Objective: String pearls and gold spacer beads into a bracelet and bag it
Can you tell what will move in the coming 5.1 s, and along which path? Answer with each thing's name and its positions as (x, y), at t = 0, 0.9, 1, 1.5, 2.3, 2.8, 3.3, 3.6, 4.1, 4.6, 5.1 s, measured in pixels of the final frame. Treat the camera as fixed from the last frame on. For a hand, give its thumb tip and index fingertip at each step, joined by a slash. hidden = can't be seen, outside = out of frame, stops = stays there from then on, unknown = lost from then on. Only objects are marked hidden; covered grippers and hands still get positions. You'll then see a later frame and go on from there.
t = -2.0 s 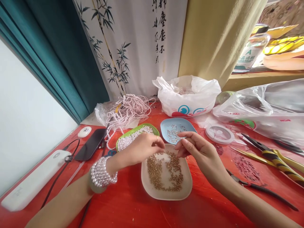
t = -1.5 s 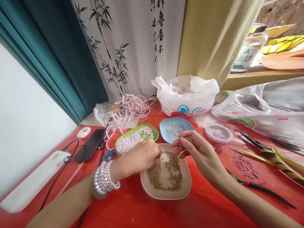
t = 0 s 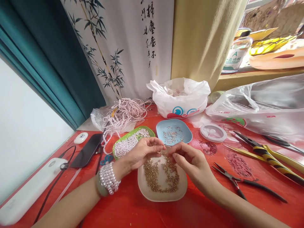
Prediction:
clear beading string: (170, 151) (170, 151) (170, 151) (170, 151) (170, 151) (169, 152) (167, 151) (167, 146) (167, 147) (183, 138) (196, 131)
left hand: (165, 148)/(163, 146) (165, 149)/(163, 147) (165, 149)/(163, 147) (165, 149)/(163, 147) (165, 149)/(164, 147) (166, 148)/(165, 148) (164, 147)/(165, 149) (163, 144)/(163, 147) (161, 143)/(162, 146) (161, 160)/(166, 164) (162, 161)/(162, 167)
right hand: (174, 154)/(170, 157) (175, 154)/(170, 157) (175, 155)/(170, 158) (176, 156)/(170, 159) (176, 155)/(170, 158) (175, 156)/(168, 158) (172, 154)/(169, 153) (173, 144)/(169, 153) (170, 150)/(169, 159) (190, 129)/(188, 133) (218, 109)/(214, 109)

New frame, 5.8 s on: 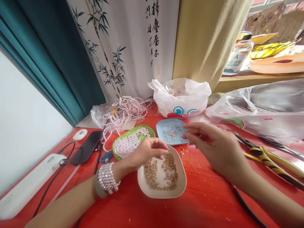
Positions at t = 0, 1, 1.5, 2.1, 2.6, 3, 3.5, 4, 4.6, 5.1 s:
clear beading string: (178, 143) (169, 146) (169, 146) (168, 148) (168, 148) (168, 148) (169, 149) stops
left hand: (169, 152)/(167, 150) (165, 144)/(163, 141) (164, 144)/(163, 140) (166, 151)/(167, 147) (143, 133)/(144, 133) (145, 132)/(145, 132) (162, 141)/(160, 137) (164, 143)/(163, 140) stops
right hand: (186, 135)/(181, 132) (174, 153)/(176, 158) (175, 152)/(176, 157) (170, 150)/(169, 154) (170, 149)/(170, 153) (169, 151)/(169, 155) (168, 151)/(171, 160) (171, 153)/(173, 160) stops

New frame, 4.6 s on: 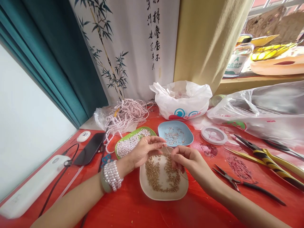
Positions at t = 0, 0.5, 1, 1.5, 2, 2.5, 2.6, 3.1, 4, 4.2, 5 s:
pale pink pearl: (165, 144) (165, 145) (165, 145) (165, 145) (165, 144) (166, 148) (166, 148) (166, 148) (166, 148) (166, 148) (169, 153)
left hand: (165, 145)/(165, 141) (165, 145)/(165, 142) (165, 145)/(165, 142) (165, 145)/(165, 142) (166, 146)/(165, 142) (168, 150)/(166, 148) (168, 150)/(166, 148) (169, 150)/(167, 148) (168, 150)/(166, 147) (168, 151)/(165, 147) (171, 154)/(169, 152)
right hand: (173, 156)/(175, 162) (173, 157)/(175, 162) (173, 156)/(175, 161) (174, 157)/(175, 161) (173, 156)/(176, 161) (176, 158)/(178, 162) (176, 159)/(178, 162) (175, 159)/(177, 162) (175, 159)/(177, 162) (174, 158)/(177, 161) (169, 151)/(170, 157)

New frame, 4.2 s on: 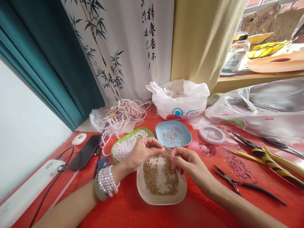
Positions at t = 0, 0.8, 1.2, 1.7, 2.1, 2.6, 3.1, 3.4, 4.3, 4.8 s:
left hand: (165, 153)/(162, 148) (169, 156)/(166, 153) (168, 154)/(166, 153) (168, 154)/(166, 153) (166, 150)/(167, 151) (166, 150)/(168, 152) (162, 146)/(164, 148) (152, 155)/(157, 161) (164, 152)/(163, 151) (164, 150)/(165, 148)
right hand: (172, 160)/(174, 163) (166, 152)/(168, 159) (166, 152)/(167, 157) (166, 153)/(167, 158) (166, 151)/(167, 157) (167, 152)/(168, 160) (169, 152)/(172, 159) (170, 149)/(169, 154) (169, 156)/(172, 163) (172, 157)/(175, 163)

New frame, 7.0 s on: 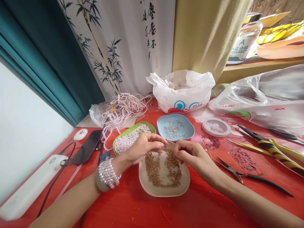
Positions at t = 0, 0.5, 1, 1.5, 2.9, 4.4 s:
left hand: (165, 146)/(168, 144) (164, 146)/(168, 145) (165, 147)/(168, 145) (167, 146)/(168, 144) (167, 150)/(170, 148) (173, 155)/(174, 151)
right hand: (176, 154)/(180, 159) (176, 153)/(180, 158) (177, 154)/(181, 158) (172, 149)/(171, 153) (169, 148)/(171, 155) (170, 154)/(171, 151)

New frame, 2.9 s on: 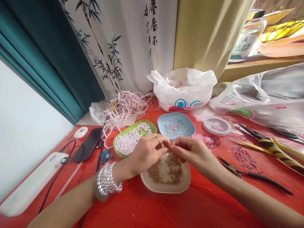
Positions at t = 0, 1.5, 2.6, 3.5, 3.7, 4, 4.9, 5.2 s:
clear beading string: (170, 147) (175, 151) (195, 160) (196, 150) (196, 148) (182, 137) (210, 150) (210, 150)
pale pink pearl: hidden hidden (216, 175) (211, 170) (210, 169) (212, 168) (216, 165) (216, 165)
left hand: (168, 148)/(171, 146) (174, 153)/(175, 150) (167, 150)/(170, 152) (141, 133)/(145, 133) (141, 134)/(144, 134) (147, 133)/(148, 135) (167, 142)/(166, 140) (169, 143)/(166, 142)
right hand: (170, 146)/(172, 153) (171, 152)/(172, 149) (180, 147)/(179, 152) (183, 132)/(184, 138) (186, 127)/(188, 135) (181, 135)/(179, 139) (174, 147)/(176, 151) (174, 148)/(176, 152)

